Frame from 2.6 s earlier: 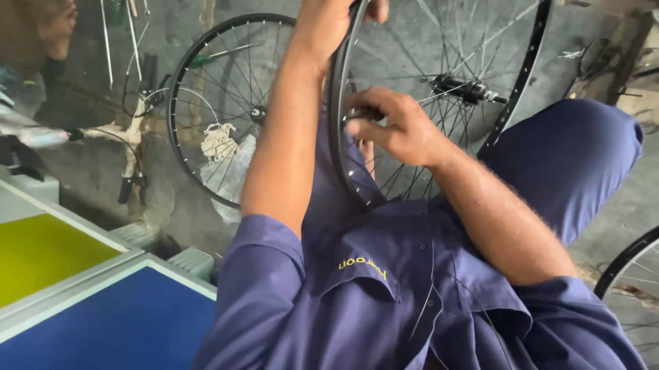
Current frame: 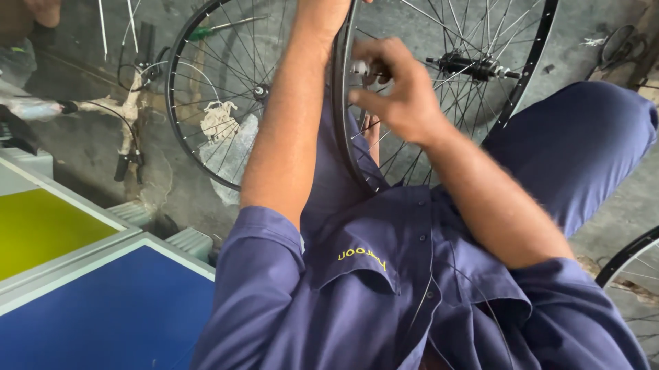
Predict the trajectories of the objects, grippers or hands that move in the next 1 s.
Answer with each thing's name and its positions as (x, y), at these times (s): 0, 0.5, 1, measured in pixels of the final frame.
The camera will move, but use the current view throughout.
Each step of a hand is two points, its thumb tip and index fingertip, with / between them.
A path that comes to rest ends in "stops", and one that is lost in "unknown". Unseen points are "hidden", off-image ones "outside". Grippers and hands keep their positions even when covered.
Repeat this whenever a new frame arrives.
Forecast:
small metal spoke wrench: (368, 71) (366, 66) (366, 89)
right hand: (355, 99)/(359, 61) (355, 82)/(381, 57) (359, 99)/(364, 82)

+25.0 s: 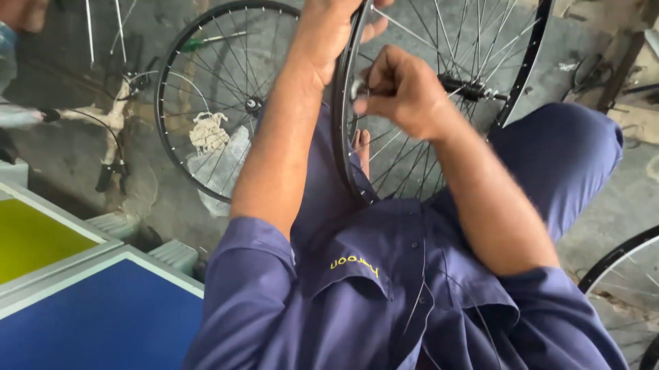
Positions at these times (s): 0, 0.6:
small metal spoke wrench: (360, 89) (355, 111)
right hand: (356, 106)/(375, 81) (348, 124)/(353, 97)

